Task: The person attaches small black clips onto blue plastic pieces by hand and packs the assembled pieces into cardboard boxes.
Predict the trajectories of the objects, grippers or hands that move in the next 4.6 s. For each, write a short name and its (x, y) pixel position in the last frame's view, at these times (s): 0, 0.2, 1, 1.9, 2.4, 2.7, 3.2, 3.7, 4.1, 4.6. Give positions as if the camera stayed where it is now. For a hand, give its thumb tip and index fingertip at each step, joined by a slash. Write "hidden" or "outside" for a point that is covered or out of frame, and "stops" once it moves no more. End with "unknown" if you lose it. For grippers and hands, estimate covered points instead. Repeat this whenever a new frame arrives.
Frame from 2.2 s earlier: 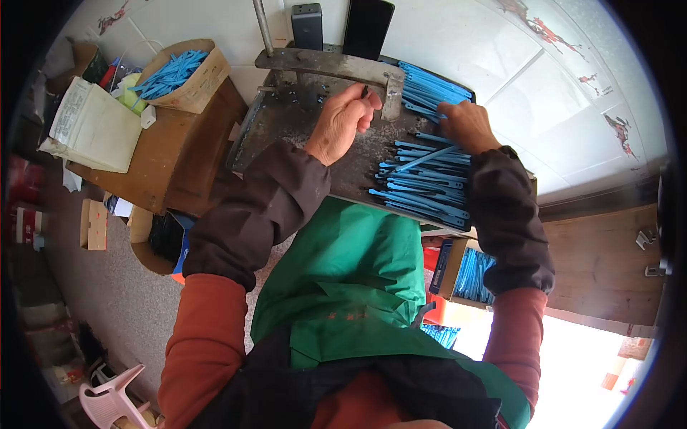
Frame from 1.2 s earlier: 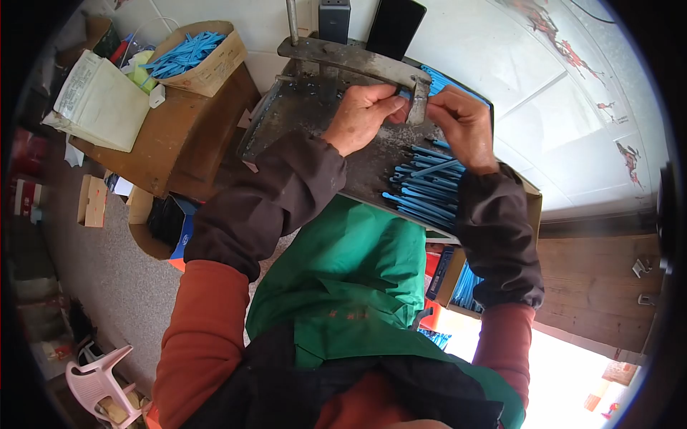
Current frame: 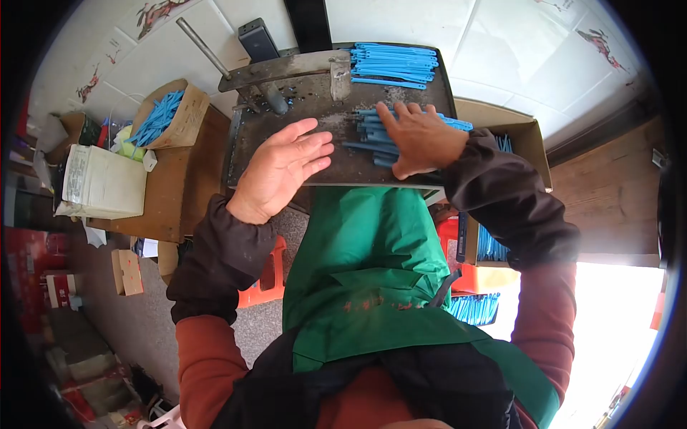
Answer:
bundle of blue pieces with black tips: (392, 133) (387, 109) (409, 93) (445, 110) (542, 121) (515, 147) (491, 158) hidden hidden hidden
left hand: (309, 136)/(319, 123) (353, 130)/(362, 134) (437, 111)/(398, 62) (476, 131)/(444, 68) (450, 166)/(442, 96) (411, 161)/(403, 131) (403, 164)/(396, 146) (379, 153)/(377, 145) (197, 248)/(198, 252) (191, 257)/(179, 252)
right hand: (407, 156)/(388, 103) (401, 128)/(395, 89) (391, 144)/(437, 70) (409, 143)/(452, 91) (524, 137)/(537, 120) (520, 157)/(530, 150) (500, 158)/(514, 149) (483, 119)/(488, 107) (440, 125)/(450, 107) (444, 131)/(458, 119)

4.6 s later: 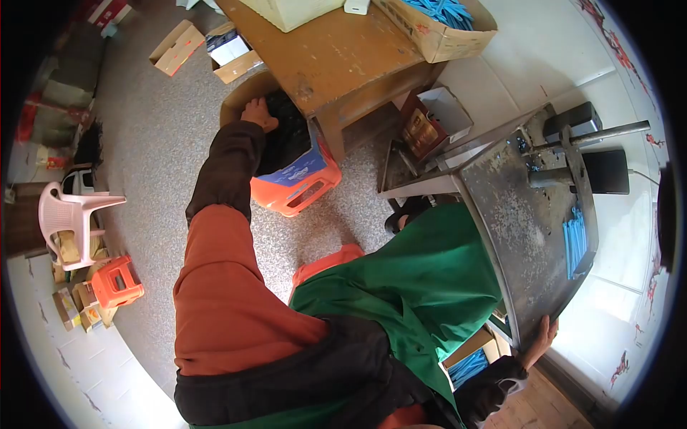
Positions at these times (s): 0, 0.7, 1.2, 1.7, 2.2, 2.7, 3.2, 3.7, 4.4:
large bunch of black clips: hidden (262, 117) (234, 101) (481, 91) (514, 220) (527, 228) (512, 204) (524, 213) (520, 190)
left hand: (271, 119)/(262, 99) (267, 118)/(258, 95) (240, 107)/(236, 96) (494, 165)/(511, 128) (506, 221)/(543, 216) (521, 248)/(556, 222) (515, 225)/(545, 206) (529, 229)/(546, 213) (554, 197)/(549, 193)
right hand: (549, 317)/(554, 313) (550, 318)/(550, 312) (548, 320)/(550, 314) (546, 322)/(548, 312) (549, 320)/(553, 310) (538, 270)/(563, 246) (524, 234)/(540, 223) (543, 245)/(556, 229) (519, 235)/(545, 207)

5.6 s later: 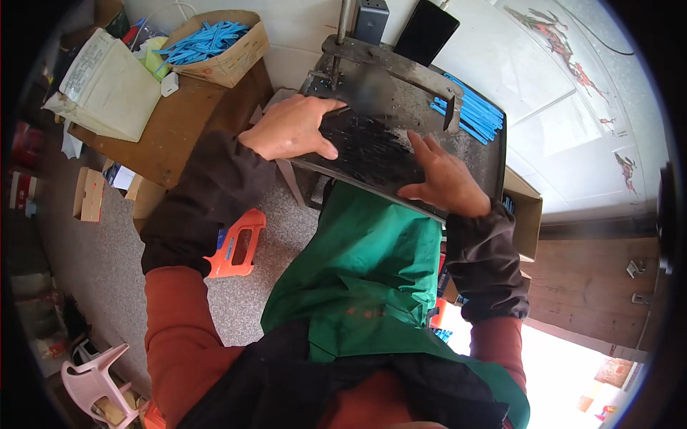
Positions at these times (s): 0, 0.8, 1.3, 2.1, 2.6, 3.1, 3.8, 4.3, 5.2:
large bunch of black clips: (363, 145) (349, 132) (344, 134) (320, 115) stops
small bunch of black clips: hidden hidden hidden (415, 97) (423, 113) (415, 100) (415, 95) (413, 107) (410, 99)
blue plastic strip: hidden hidden hidden hidden (482, 148) (450, 173) (456, 150) (465, 156) (476, 136)
left hand: (329, 150)/(341, 109) (342, 109)/(330, 91) (312, 148)/(312, 120) (438, 109)/(434, 122) (442, 124)/(444, 124) (438, 102)/(435, 109) (441, 99)/(442, 103) (441, 115)/(441, 115) (435, 106)/(433, 99)
right hand: (408, 190)/(413, 134) (390, 148)/(392, 130) (397, 167)/(399, 147) (453, 136)/(454, 125) (456, 140)/(459, 134) (426, 175)/(429, 169) (435, 148)/(438, 140) (429, 149)/(429, 138) (460, 136)/(457, 131)

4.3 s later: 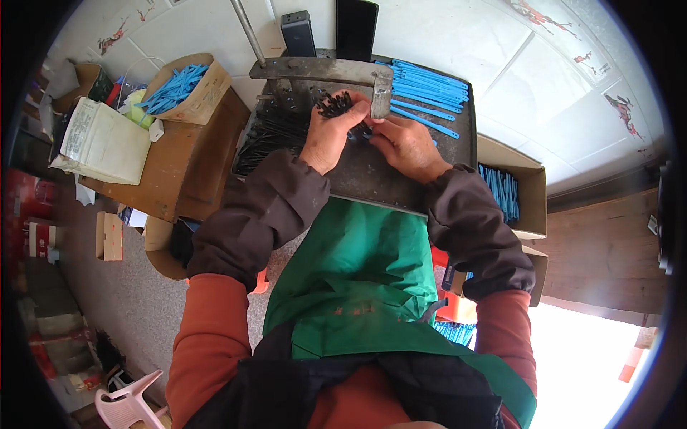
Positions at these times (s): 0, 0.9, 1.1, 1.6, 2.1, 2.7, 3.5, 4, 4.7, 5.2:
blue plastic strip: (397, 137) (406, 113) (396, 107) (410, 131) (407, 144) (407, 144) (407, 144) hidden hidden hidden
blue plastic strip: (425, 122) hidden hidden hidden (400, 103) (409, 148) (409, 148) hidden hidden hidden
blue plastic strip: hidden hidden hidden hidden hidden (417, 106) (391, 98) (415, 195) hidden hidden
blue plastic strip: hidden hidden hidden hidden hidden hidden hidden (418, 98) (389, 98) (413, 144)
left hand: (367, 103)/(369, 103) (360, 96)/(358, 91) (368, 98)/(364, 91) (365, 97)/(366, 94) (364, 98)/(365, 95) (369, 102)/(373, 96) (366, 99)/(366, 99) (368, 102)/(373, 98) stops
right hand: (377, 141)/(373, 130) (400, 118)/(398, 115) (392, 107)/(390, 109) (411, 122)/(412, 119) (396, 113)/(398, 115) (411, 114)/(409, 107) (392, 107)/(396, 106) (416, 113)/(416, 101) (389, 111)/(390, 108) (417, 114)/(418, 109)

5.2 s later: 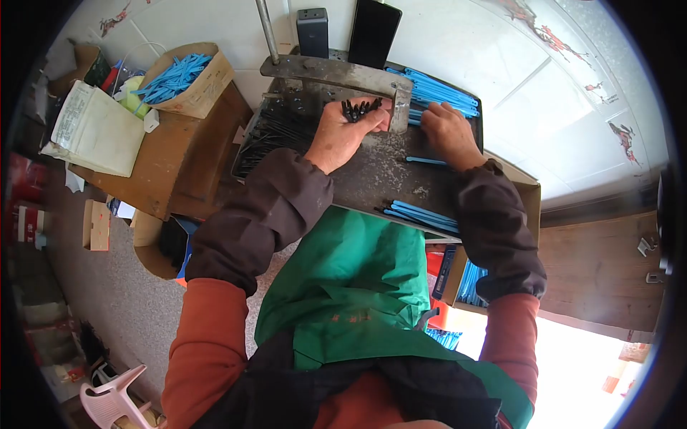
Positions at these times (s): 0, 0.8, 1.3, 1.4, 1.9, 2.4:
blue plastic strip: (424, 124) (427, 126) (430, 173) (430, 173) (430, 173) hidden
blue plastic strip: hidden hidden (425, 116) (418, 113) (412, 110) (422, 193)
right hand: (428, 127)/(429, 122) (423, 129)/(421, 123) (424, 126)/(425, 124) (411, 124)/(410, 125) (409, 121)/(409, 118) (424, 128)/(431, 122)

